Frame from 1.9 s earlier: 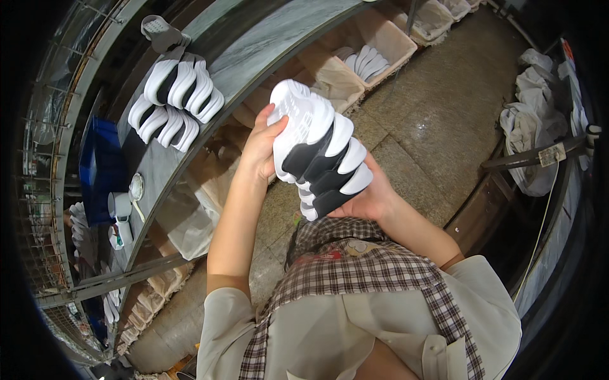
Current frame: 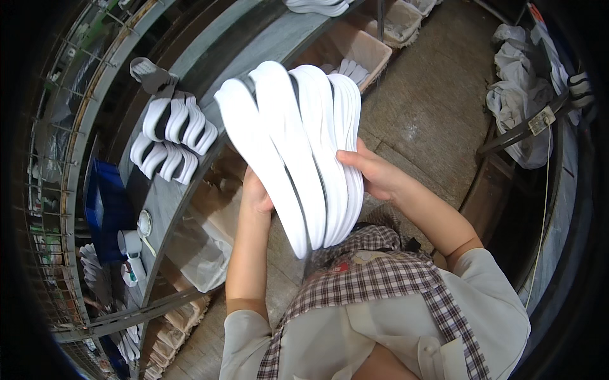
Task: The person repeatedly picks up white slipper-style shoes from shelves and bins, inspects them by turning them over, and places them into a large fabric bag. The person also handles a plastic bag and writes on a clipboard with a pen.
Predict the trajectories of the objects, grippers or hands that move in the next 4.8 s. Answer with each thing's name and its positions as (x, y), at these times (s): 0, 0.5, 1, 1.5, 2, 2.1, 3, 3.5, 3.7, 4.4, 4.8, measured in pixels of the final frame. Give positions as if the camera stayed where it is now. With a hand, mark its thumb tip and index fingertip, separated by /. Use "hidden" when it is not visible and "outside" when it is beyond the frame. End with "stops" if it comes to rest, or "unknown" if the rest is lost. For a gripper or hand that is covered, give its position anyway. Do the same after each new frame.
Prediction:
stack of white shoe soles with black treads: (300, 157) (290, 139) (294, 140) (309, 137) (344, 124) (342, 134) (299, 176) (289, 180) (291, 187) (291, 186) (316, 179)
left hand: (268, 153)/(280, 141) (266, 159)/(277, 146) (271, 170)/(282, 160) (284, 170)/(281, 152) (296, 169)/(291, 157) (300, 172)/(308, 161) (268, 195)/(289, 184) (249, 191)/(276, 176) (249, 186)/(282, 171) (250, 182)/(276, 161) (241, 183)/(267, 160)
right hand: (338, 157)/(339, 141) (336, 164)/(338, 115) (341, 166)/(343, 105) (349, 160)/(339, 114) (368, 123)/(362, 104) (368, 115)/(362, 100) (342, 173)/(326, 138) (368, 148)/(342, 133) (342, 174)/(324, 156) (339, 180)/(319, 165) (344, 177)/(322, 178)

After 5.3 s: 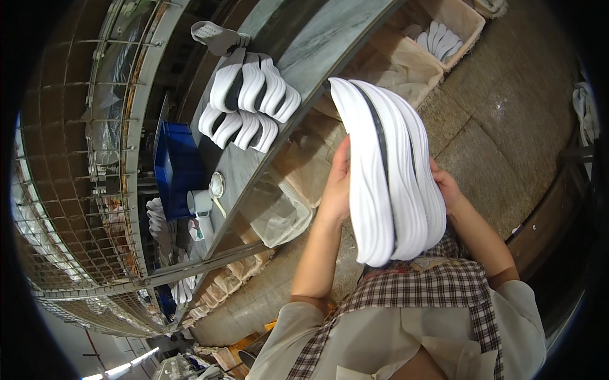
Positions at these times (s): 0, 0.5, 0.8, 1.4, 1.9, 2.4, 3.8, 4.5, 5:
stack of white shoe soles with black treads: (392, 173) (395, 159) (399, 159) (423, 165) (426, 211) (393, 242) (340, 143) (350, 150) (346, 150)
single white shoe sole with black tread: (226, 81) (226, 81) (224, 75) (390, 157) (411, 234) (377, 261) (328, 135) (335, 138) (339, 139)
left hand: (361, 158)/(349, 136) (316, 133)/(284, 109) (233, 95)/(197, 76) (431, 253)/(430, 229) (354, 209)/(385, 162) (333, 245)/(353, 216) (330, 160)/(327, 147) (335, 148)/(333, 144) (330, 154)/(324, 146)
right hand: (429, 173)/(410, 152) (414, 150)/(396, 156) (430, 145)/(405, 147) (438, 135)/(408, 141) (448, 188)/(425, 191) (398, 190)/(386, 191) (422, 278)/(422, 280) (404, 262)/(403, 265) (405, 256)/(405, 256)

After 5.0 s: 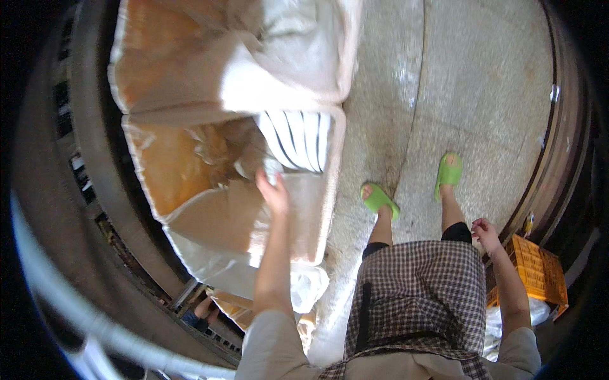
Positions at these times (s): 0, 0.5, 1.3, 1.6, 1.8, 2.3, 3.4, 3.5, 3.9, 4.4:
stack of white shoe soles with black treads: (24, 189) (24, 189) (37, 177) (49, 173) (49, 165) hidden hidden hidden hidden hidden
right hand: (476, 226)/(475, 226) (508, 198)/(507, 198) (474, 213)/(479, 206) (481, 216)/(485, 207) (484, 213)/(488, 204) unknown

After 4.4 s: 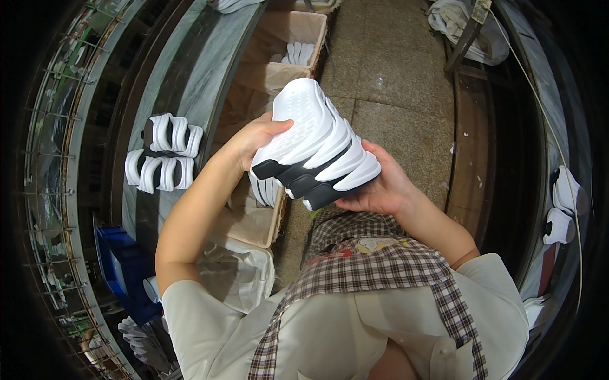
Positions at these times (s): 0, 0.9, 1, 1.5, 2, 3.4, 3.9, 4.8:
stack of white shoe soles with black treads: (314, 147) (305, 110) (301, 108) (323, 126) (293, 152) (323, 159) (289, 168) (276, 178)
single white shoe sole with black tread: (132, 167) (132, 167) (132, 167) (132, 167) (132, 167) (132, 167) (132, 167) (240, 187)
left hand: (294, 121)/(299, 118) (261, 125)/(273, 109) (264, 124)/(271, 107) (296, 145)/(290, 125) (272, 161)/(287, 138) (246, 159)/(269, 149) (254, 169)/(236, 151) (303, 279)/(286, 267)
right hand: (363, 142)/(335, 154) (372, 126)/(365, 106) (369, 130)/(365, 106) (370, 135)/(366, 104) (355, 142)/(341, 121) (370, 154)/(340, 141) (311, 161)/(299, 152) (287, 156)/(274, 160)

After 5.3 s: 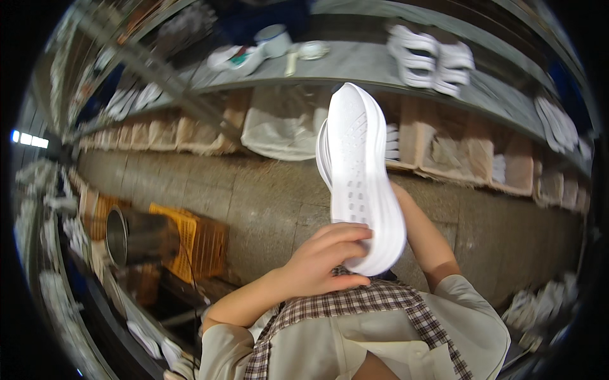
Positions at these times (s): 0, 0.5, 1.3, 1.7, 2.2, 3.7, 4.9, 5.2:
stack of white shoe soles with black treads: (360, 180) (287, 241) (237, 233) (223, 219) (119, 243) (125, 247) (301, 135) (354, 129)
single white shoe sole with black tread: (364, 180) (224, 270) (168, 232) hidden hidden hidden hidden hidden
left hand: (363, 283)/(361, 254) (189, 256)/(208, 225) (169, 257)/(173, 239) (162, 248)/(163, 242) (110, 255)/(107, 258) (110, 261)/(103, 254) (254, 138)/(259, 122) (336, 118)/(351, 111)
right hand: (359, 170)/(345, 173) (245, 242)/(249, 246) (183, 234)/(195, 243) (181, 183)/(190, 186) (197, 170)/(203, 173) (207, 202)/(216, 198) (314, 302)/(318, 306) (304, 308)/(304, 312)

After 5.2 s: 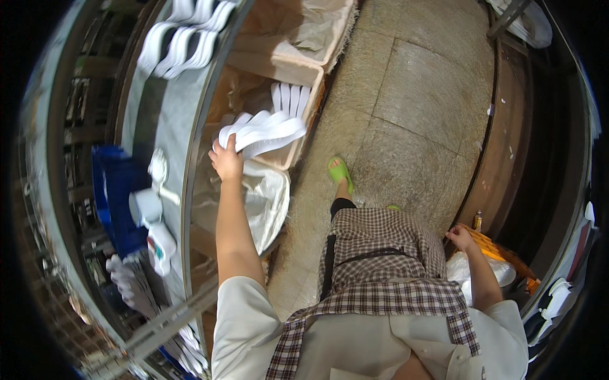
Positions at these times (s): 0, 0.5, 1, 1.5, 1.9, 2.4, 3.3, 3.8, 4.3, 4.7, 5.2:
stack of white shoe soles with black treads: (262, 133) (255, 152) (254, 140) (247, 139) (248, 136) (255, 137) (265, 125) (265, 125) hidden hidden hidden
left hand: (237, 154)/(232, 136) (247, 119)/(242, 118) (267, 102)/(262, 91) (262, 125)/(256, 129) (262, 128)/(244, 124) (251, 105)/(243, 110) (225, 125)/(252, 111) (233, 241)/(241, 248) (271, 326)/(256, 326) (276, 334)/(276, 332) (266, 321)/(270, 319)
right hand: (447, 234)/(452, 234) (408, 239)/(409, 242) (406, 217)/(406, 221) (408, 203)/(409, 208) (408, 202)/(409, 205) (410, 199)/(410, 203) (418, 191)/(418, 194) (377, 170)/(376, 160) (220, 301)/(213, 296) (159, 301)/(157, 296) (132, 244)/(134, 238)

